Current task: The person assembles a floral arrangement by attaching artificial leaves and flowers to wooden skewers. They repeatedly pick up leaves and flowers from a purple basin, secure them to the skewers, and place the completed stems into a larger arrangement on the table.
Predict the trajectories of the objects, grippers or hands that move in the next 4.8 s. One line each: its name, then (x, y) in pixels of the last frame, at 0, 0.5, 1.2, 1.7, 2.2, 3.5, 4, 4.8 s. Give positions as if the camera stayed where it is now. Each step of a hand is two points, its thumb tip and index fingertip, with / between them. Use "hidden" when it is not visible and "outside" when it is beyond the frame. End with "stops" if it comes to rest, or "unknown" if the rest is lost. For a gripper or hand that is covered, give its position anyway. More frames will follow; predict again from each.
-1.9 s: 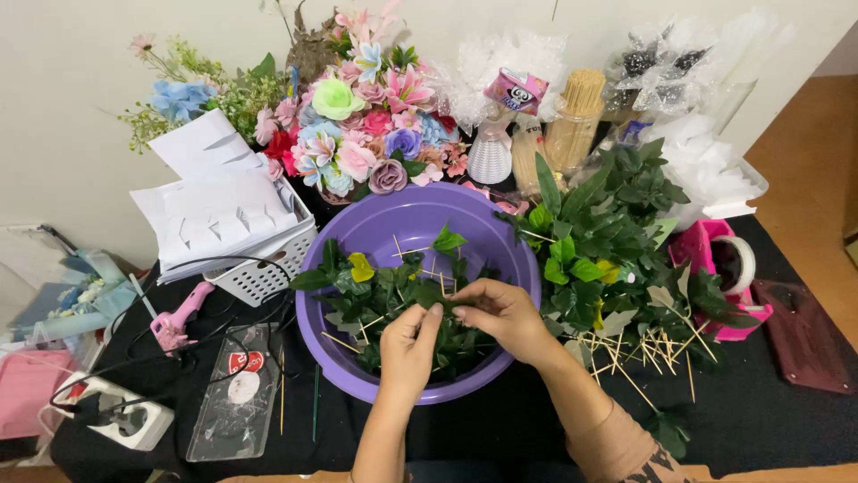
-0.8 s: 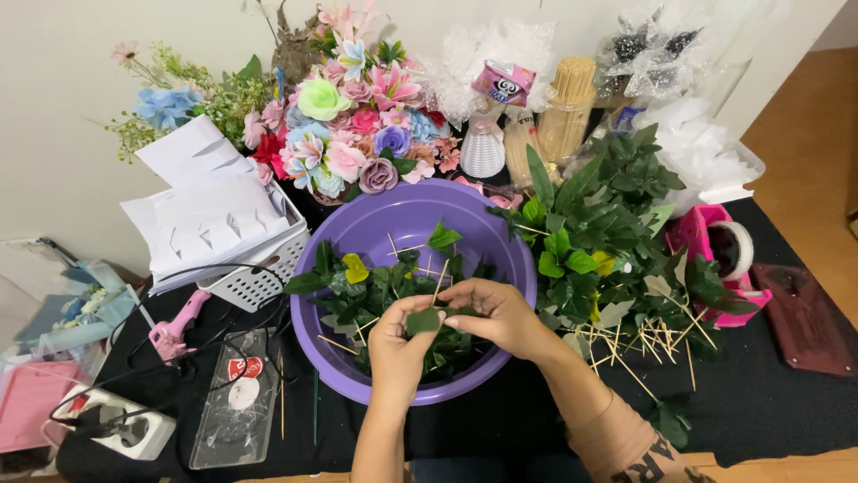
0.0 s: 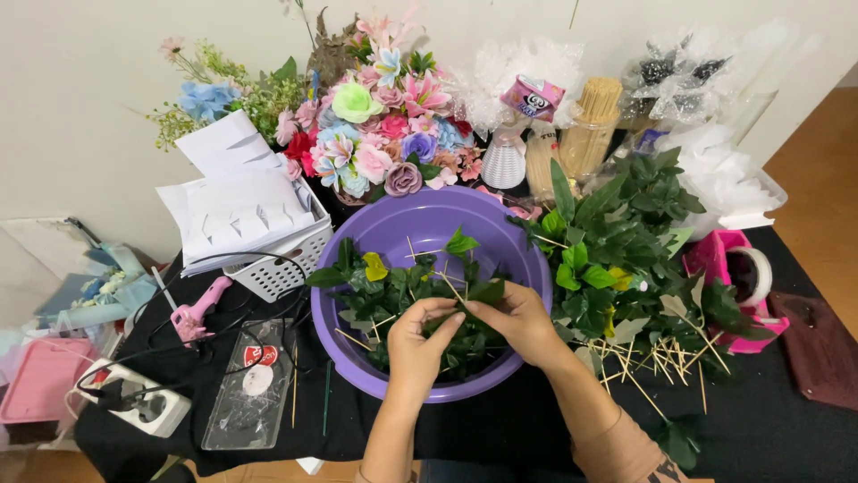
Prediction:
left hand: (464, 317)/(455, 301) (424, 310)/(442, 316) (467, 315)/(461, 295) (446, 307)/(451, 295) (446, 301)/(451, 290) (453, 299)/(456, 288) (460, 304)/(451, 286) (464, 308)/(447, 283)

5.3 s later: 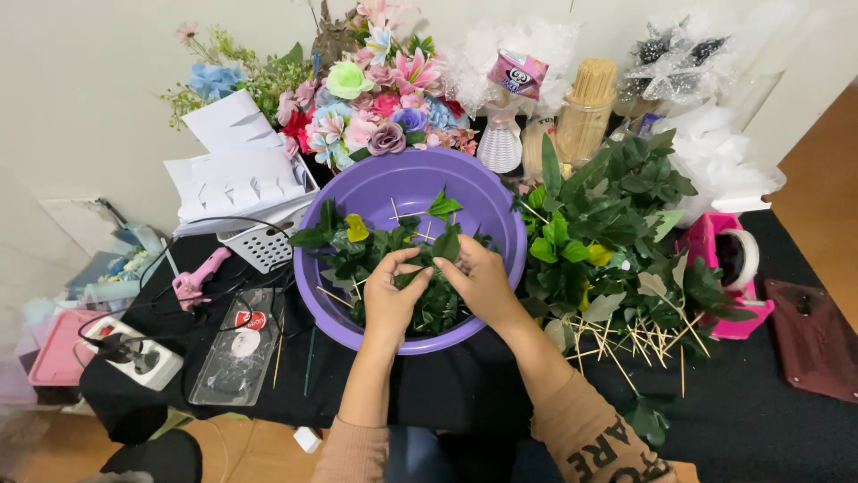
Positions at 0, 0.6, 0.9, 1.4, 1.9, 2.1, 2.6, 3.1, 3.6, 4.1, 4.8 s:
dark green leaf sprig on a skewer: (434, 258) (432, 257) (432, 258) (433, 261) (432, 267) (432, 279) (413, 258) (408, 258) (409, 266) (414, 266) (428, 271)
purple plastic basin: (409, 250) (406, 248) (408, 246) (404, 248) (400, 245) (397, 280) stops
left hand: (431, 273)/(418, 251) (424, 274)/(421, 261) (425, 274)/(422, 262) (428, 278)/(424, 265) (429, 285)/(428, 274) (437, 306)/(424, 326) (424, 286)/(417, 261) (406, 279)/(408, 269) (406, 271)/(406, 262) (422, 283)/(414, 262) (407, 273)/(414, 276)
right hand: (438, 261)/(435, 251) (437, 262)/(437, 255) (437, 261)/(437, 253) (436, 264)/(432, 254) (433, 268)/(431, 258) (436, 280)/(431, 270) (414, 263)/(411, 236) (412, 257)/(407, 233) (446, 246)/(429, 241) (433, 290)/(424, 260) (442, 275)/(433, 269)

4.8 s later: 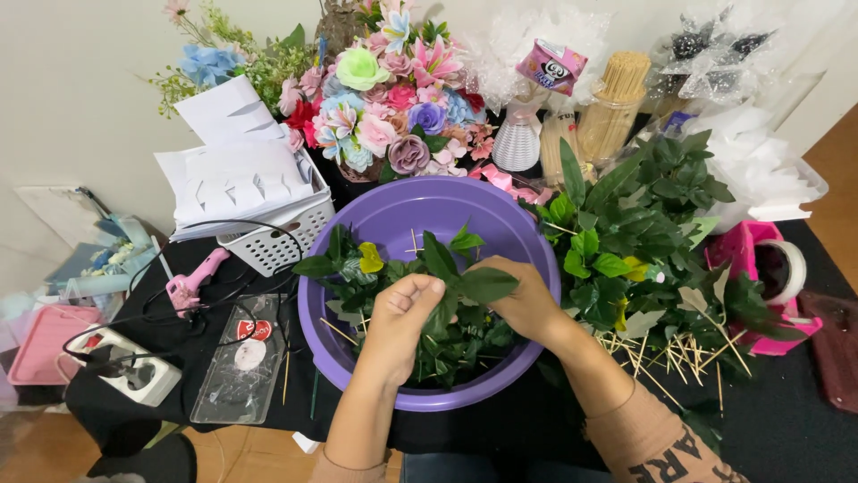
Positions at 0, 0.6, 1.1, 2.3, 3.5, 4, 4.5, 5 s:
dark green leaf sprig on a skewer: (460, 282) (462, 286) (484, 285) (460, 304) (578, 307) (749, 172) (696, 173) (691, 166)
left hand: (439, 284)/(445, 287) (448, 297)/(448, 304) (462, 321)/(459, 299) (452, 321)/(455, 325) (475, 340)/(482, 329) (472, 354)/(464, 342) (472, 351)/(463, 339) (541, 449)/(542, 426)
right hand: (475, 286)/(465, 279) (466, 294)/(461, 294) (482, 305)/(478, 303) (499, 310)/(486, 297) (562, 310)/(561, 288) (722, 181)/(737, 176) (691, 180)/(702, 167) (710, 148)/(727, 121)

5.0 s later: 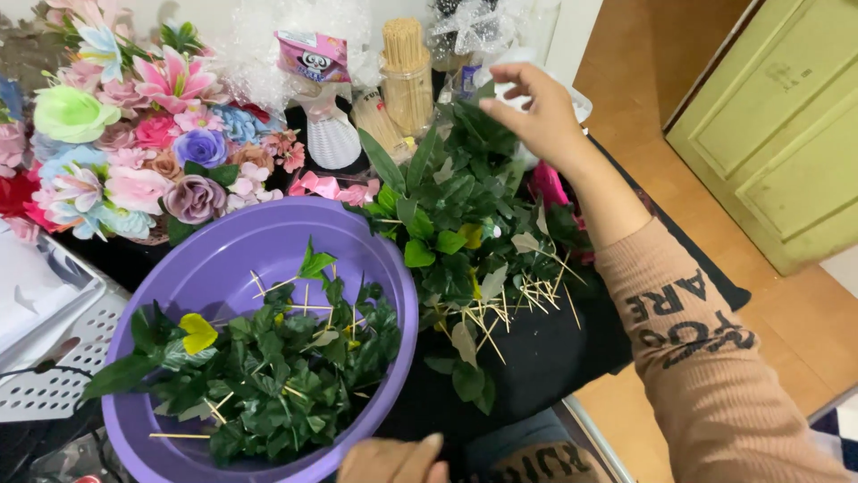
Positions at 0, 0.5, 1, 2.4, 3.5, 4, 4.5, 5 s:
dark ivy leaf on a skewer: hidden (618, 264) (618, 264) (703, 252) (501, 148) (500, 150) hidden hidden
left hand: (440, 462)/(436, 436) (587, 370)/(583, 294) (601, 409)/(629, 406) (438, 390)/(417, 400) (430, 389)/(414, 386) (422, 381)/(411, 388) (421, 383)/(408, 398) (426, 396)/(409, 405)
right hand: (483, 103)/(488, 72) outside outside (673, 266)/(673, 259) (498, 156)/(494, 156) (500, 165)/(506, 157) (535, 176)/(527, 162) (383, 327)/(368, 311)

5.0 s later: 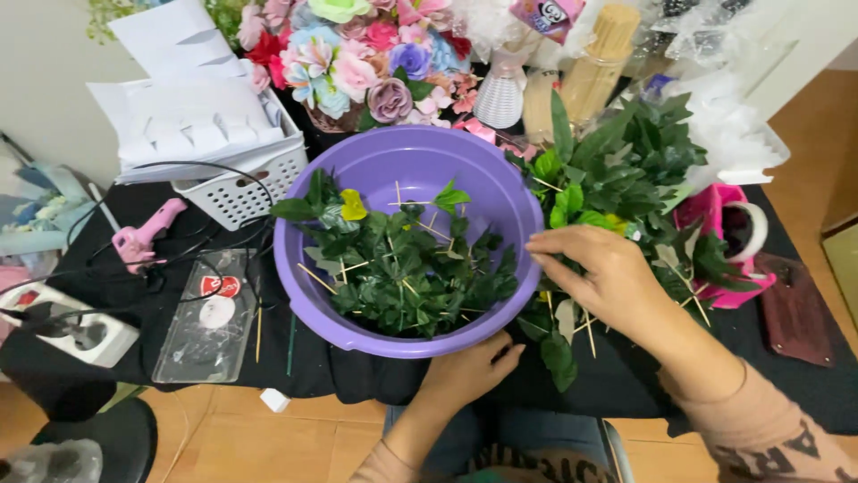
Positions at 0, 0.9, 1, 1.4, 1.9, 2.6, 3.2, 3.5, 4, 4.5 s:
bright green leaf sprig on a skewer: (449, 197) (465, 180) (492, 195) (514, 204) (469, 157) (474, 170) (497, 167) (503, 172) (500, 183) (487, 171)
left hand: (522, 349)/(500, 350) (531, 421)/(517, 419) (511, 391)/(510, 375) (506, 203)/(498, 190) (472, 171)/(467, 169) (473, 181)/(469, 176) (479, 184)/(472, 177) (484, 190)/(480, 189) (488, 197)/(484, 196) (482, 179)/(486, 172)
right hand: (537, 263)/(528, 245) (461, 192)/(446, 180) (476, 210)/(473, 208) (483, 220)/(486, 194) (492, 175)/(489, 128) (481, 191)/(474, 162) (495, 174)/(498, 166) (493, 168)/(491, 160) (488, 173)/(485, 162) (507, 153)/(504, 136)

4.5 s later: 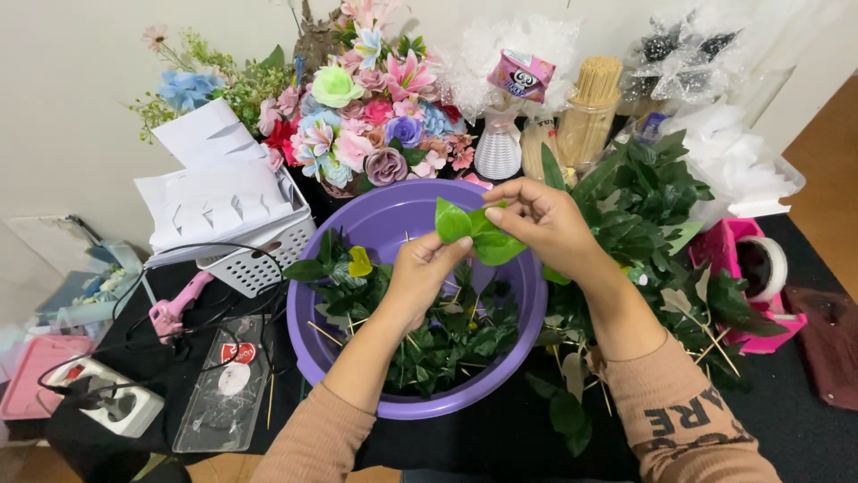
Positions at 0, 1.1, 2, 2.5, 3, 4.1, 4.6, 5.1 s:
bright green leaf sprig on a skewer: (477, 231) (434, 201) (497, 326) (451, 305) (512, 330) (532, 324) (533, 313) (561, 358)
left hand: (473, 239)/(478, 231) (468, 235)/(463, 223) (491, 322)/(492, 320) (490, 324)/(489, 315) (488, 324)/(496, 319) (499, 326)/(506, 327) (515, 347)/(511, 353) (517, 352)/(525, 354)
right hand: (493, 214)/(489, 198) (462, 246)/(456, 236) (487, 331)/(485, 321) (489, 329)/(486, 325) (493, 340)/(494, 320) (497, 330)/(509, 342) (571, 354)/(537, 297) (550, 352)/(549, 296)

